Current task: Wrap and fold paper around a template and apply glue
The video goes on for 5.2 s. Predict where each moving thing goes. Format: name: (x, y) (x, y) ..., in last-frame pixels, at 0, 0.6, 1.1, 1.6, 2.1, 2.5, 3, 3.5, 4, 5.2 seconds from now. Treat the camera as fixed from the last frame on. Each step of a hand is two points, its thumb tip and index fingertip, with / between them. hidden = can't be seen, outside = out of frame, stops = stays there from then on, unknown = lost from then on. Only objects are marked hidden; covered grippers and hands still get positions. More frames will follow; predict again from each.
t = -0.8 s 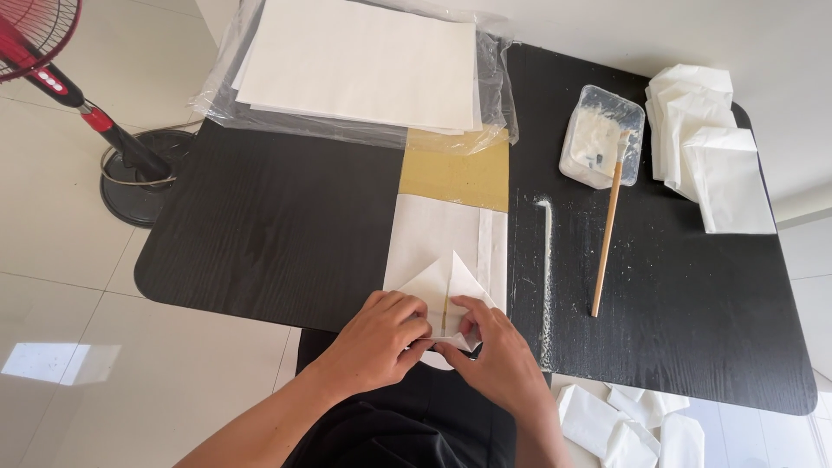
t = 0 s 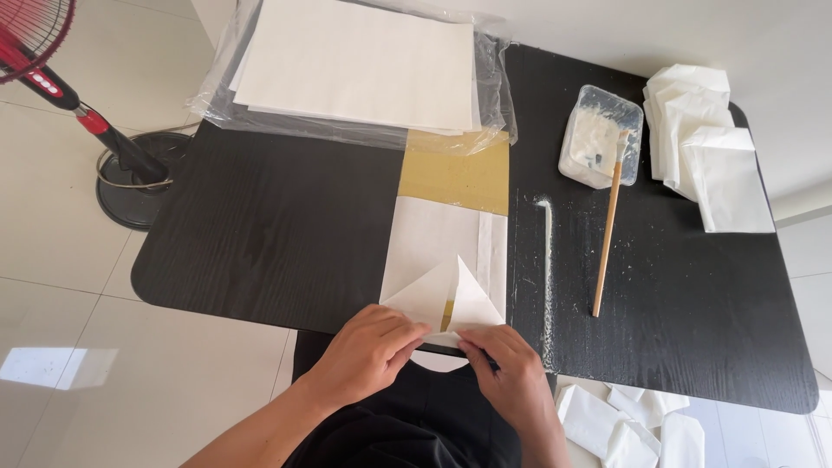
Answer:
white folded paper bag: (446, 270) (450, 268) (452, 267) (453, 268) (447, 268) (442, 268) (440, 264) (442, 260) (445, 252) (467, 247)
yellow cardboard template: (454, 178) (456, 178) (455, 172) (455, 172) (451, 172) (444, 171) (443, 167) (445, 165) (445, 161) (467, 154)
long wooden glue brush: (610, 224) (610, 224) (610, 224) (610, 224) (610, 224) (610, 224) (610, 224) (610, 224) (611, 219) (710, 153)
left hand: (416, 342)/(426, 332) (435, 316)/(432, 306) (441, 309)/(417, 276) (434, 279)/(423, 269) (423, 284)/(429, 283) (412, 297)/(421, 300) (407, 309)/(437, 312) (439, 314)/(434, 299) (439, 291)/(436, 284) (470, 294)/(452, 262)
right hand: (463, 344)/(461, 338) (455, 324)/(467, 314) (457, 309)/(484, 279) (483, 283)/(477, 271) (476, 302)/(473, 293) (469, 306)/(459, 296) (477, 322)/(444, 315) (449, 316)/(450, 290) (607, 255)/(600, 231) (670, 155)/(669, 158)

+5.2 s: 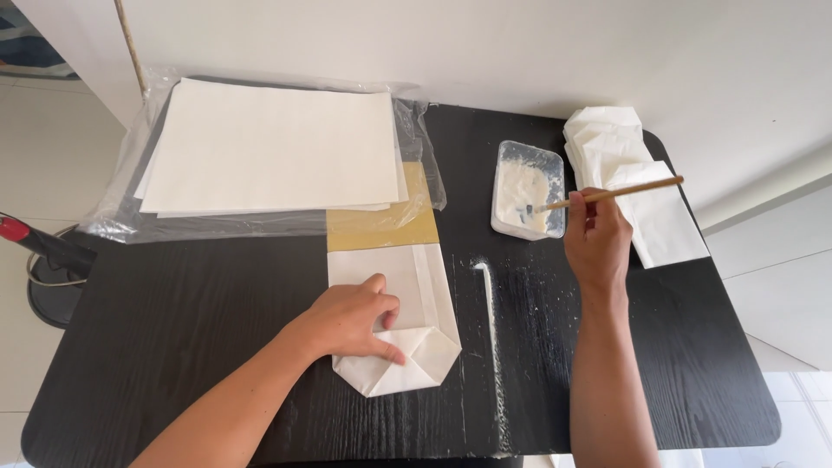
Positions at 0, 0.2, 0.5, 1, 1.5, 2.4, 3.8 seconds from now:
long wooden glue brush: (606, 195) (608, 203) (637, 201) (647, 210) (532, 245) (543, 265) (535, 253)
left hand: (401, 366)/(382, 333) (387, 375)/(383, 333) (388, 335)/(375, 332) (394, 325)/(371, 329) (385, 329)/(377, 329) stops
right hand: (577, 195)/(577, 197) (577, 201)/(577, 202) (602, 197)/(594, 201) (652, 195)/(624, 209) (520, 247)/(511, 239) (488, 276)/(491, 273) (495, 269)/(489, 268)

